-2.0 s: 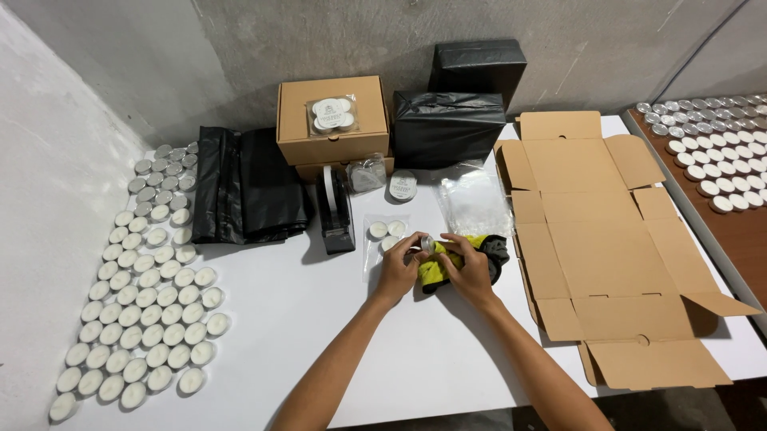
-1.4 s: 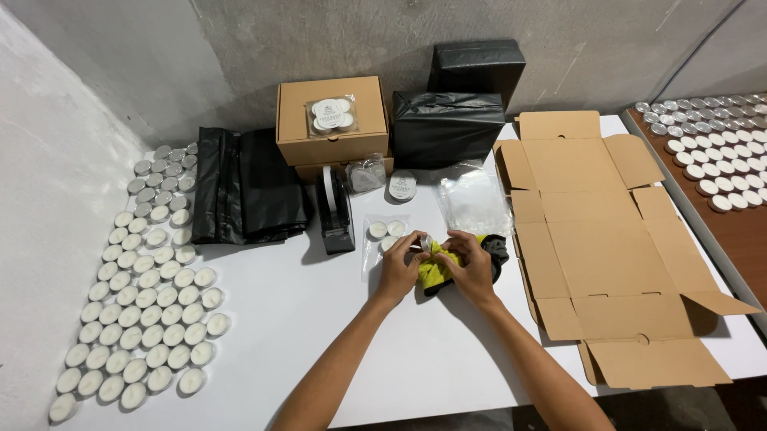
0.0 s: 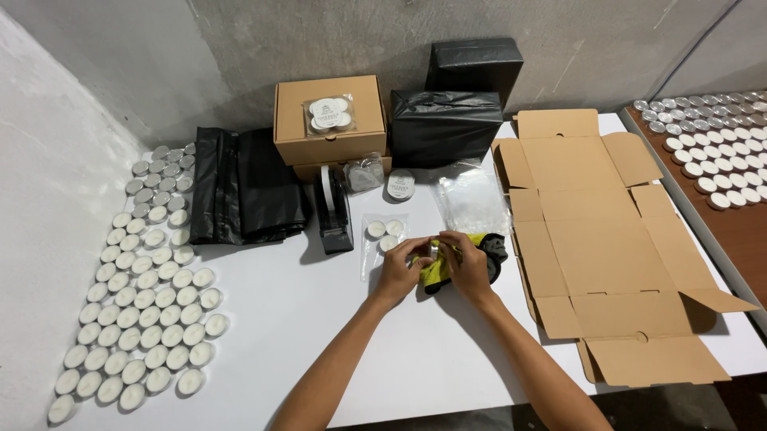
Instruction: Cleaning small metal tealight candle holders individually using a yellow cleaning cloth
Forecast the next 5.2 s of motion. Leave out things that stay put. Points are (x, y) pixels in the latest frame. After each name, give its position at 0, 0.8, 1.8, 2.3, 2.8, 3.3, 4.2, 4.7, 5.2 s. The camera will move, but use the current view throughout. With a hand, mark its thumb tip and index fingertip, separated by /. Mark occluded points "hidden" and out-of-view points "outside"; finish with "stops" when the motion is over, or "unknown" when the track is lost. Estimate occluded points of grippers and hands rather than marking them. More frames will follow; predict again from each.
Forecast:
right hand: (443, 241)/(438, 235) (433, 255)/(447, 226) (437, 255)/(438, 234) (441, 242)/(432, 238) (438, 247)/(431, 238) (435, 255)/(438, 239) (437, 254)/(440, 231) (444, 246)/(448, 229) (441, 243)/(442, 233)

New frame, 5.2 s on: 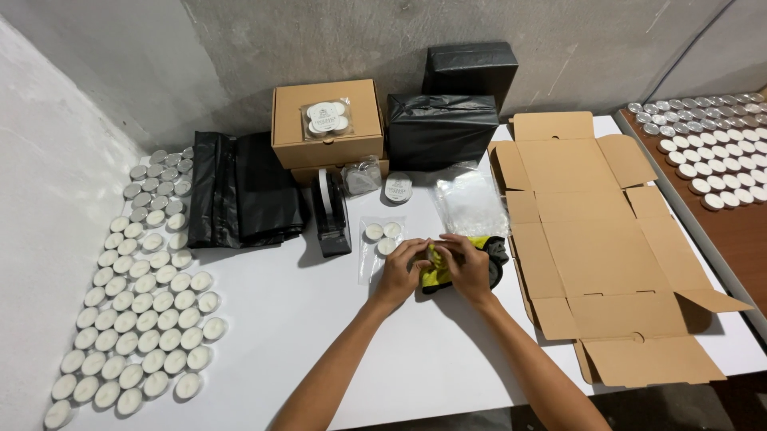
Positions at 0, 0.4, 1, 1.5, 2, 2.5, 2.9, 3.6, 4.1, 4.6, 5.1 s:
white tealight candle in metal cup: (430, 250) (429, 245) (424, 247) (409, 281) (410, 276) (412, 268) (388, 289) (388, 273) (381, 261) (373, 250) (369, 250)
left hand: (429, 257)/(430, 242) (425, 254)/(426, 238) (427, 252)/(424, 229) (385, 255)/(382, 227) (387, 291)/(377, 266) (370, 270)/(372, 269) (370, 270)/(369, 270) (374, 270)/(372, 270) (377, 274)/(376, 271) (375, 274)/(375, 271) (373, 277)/(371, 275)
right hand: (439, 245)/(439, 235) (432, 253)/(435, 238) (433, 259)/(436, 226) (412, 294)/(406, 268) (411, 288)/(410, 267) (411, 277)/(410, 257) (395, 300)/(388, 279) (391, 282)/(393, 262) (394, 281)/(391, 270) (382, 287)/(384, 266) (384, 291)/(384, 260)

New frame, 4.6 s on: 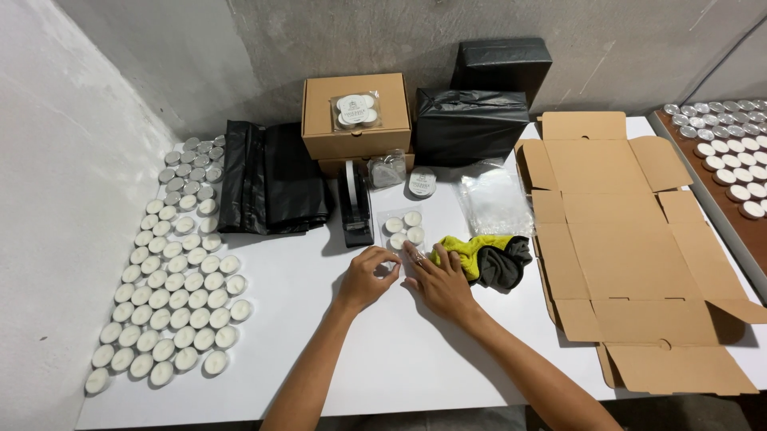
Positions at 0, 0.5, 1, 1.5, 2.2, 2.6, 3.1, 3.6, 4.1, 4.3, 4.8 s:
small white printed label card: (422, 180) (422, 180) (422, 180) (420, 182) (431, 186) (413, 276) (415, 262) (408, 242) (408, 241) stops
right hand: (406, 278)/(408, 258) (407, 282)/(408, 251) (433, 215)/(432, 208) (423, 199)/(422, 196) (444, 196)/(443, 195) (426, 286)/(431, 293) (422, 275)/(432, 287) (416, 255)/(415, 257) (410, 258)/(422, 266) (412, 256)/(422, 264) (409, 261)/(414, 260)

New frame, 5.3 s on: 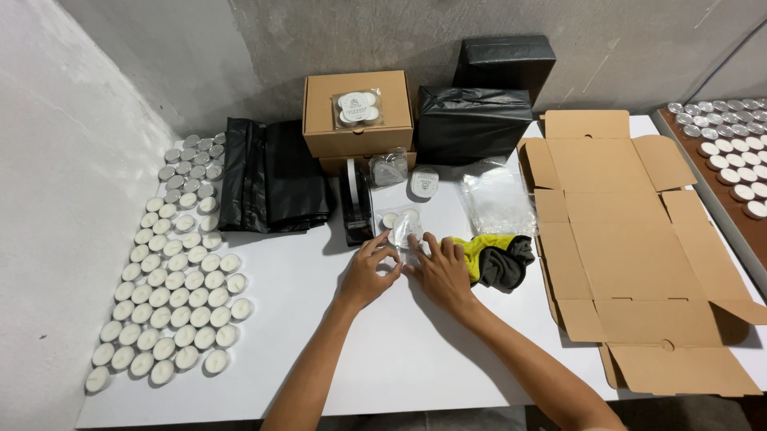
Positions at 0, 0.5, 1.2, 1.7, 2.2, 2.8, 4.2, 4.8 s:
right hand: (406, 264)/(412, 239) (417, 265)/(409, 239) (411, 267)/(406, 240) (414, 269)/(404, 241) (408, 274)/(398, 256) (405, 272)/(401, 255) (402, 270)/(408, 237) (404, 274)/(411, 239)

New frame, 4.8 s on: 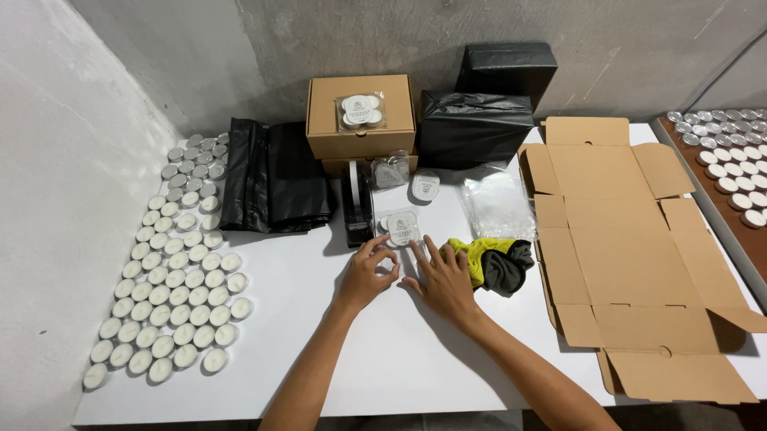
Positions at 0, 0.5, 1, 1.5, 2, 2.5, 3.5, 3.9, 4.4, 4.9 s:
clear plastic bag with tealights: (399, 235) (400, 238) (398, 239) (403, 238) (403, 273) (403, 286) (404, 259) stops
piece of clear tape: hidden hidden hidden hidden hidden hidden hidden hidden (358, 212) (359, 228)
left hand: (398, 265)/(393, 263) (388, 274)/(388, 263) (387, 260)/(388, 258) (383, 253)/(385, 254) (386, 245)/(385, 245) (386, 270)/(388, 262) (359, 243)/(340, 225) (353, 241)/(343, 225) stops
right hand: (404, 277)/(411, 242) (439, 265)/(431, 258) (429, 257)/(426, 253) (429, 258)/(428, 255) (432, 250)/(431, 245) (426, 272)/(422, 262) (410, 252)/(411, 241) (358, 216)/(365, 221) (361, 214)/(369, 222) (364, 236)/(370, 246)

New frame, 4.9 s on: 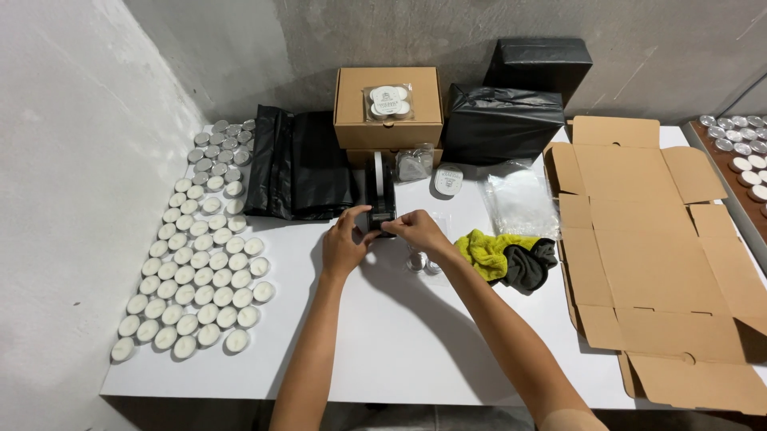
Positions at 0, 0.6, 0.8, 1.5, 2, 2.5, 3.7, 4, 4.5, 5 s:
piece of clear tape: (381, 219) (380, 223) (381, 229) (440, 228) (438, 232) (446, 237) (441, 252) (435, 249) hidden hidden
left hand: (378, 234)/(368, 210) (374, 230)/(383, 220) (376, 229)/(384, 220) (405, 241)/(392, 244) (411, 238)/(409, 237) (416, 239)/(417, 233) (419, 256)/(418, 253) (417, 263)/(416, 260) (426, 276)/(426, 256) (421, 265)/(431, 251)
right hand: (386, 227)/(391, 237) (383, 227)/(391, 237) (381, 234)/(390, 241) (442, 235)/(451, 215) (446, 238)/(459, 216) (452, 246)/(460, 215) (437, 289)/(446, 238) (437, 281)/(450, 234) (440, 273)/(451, 232) (439, 269)/(450, 232)

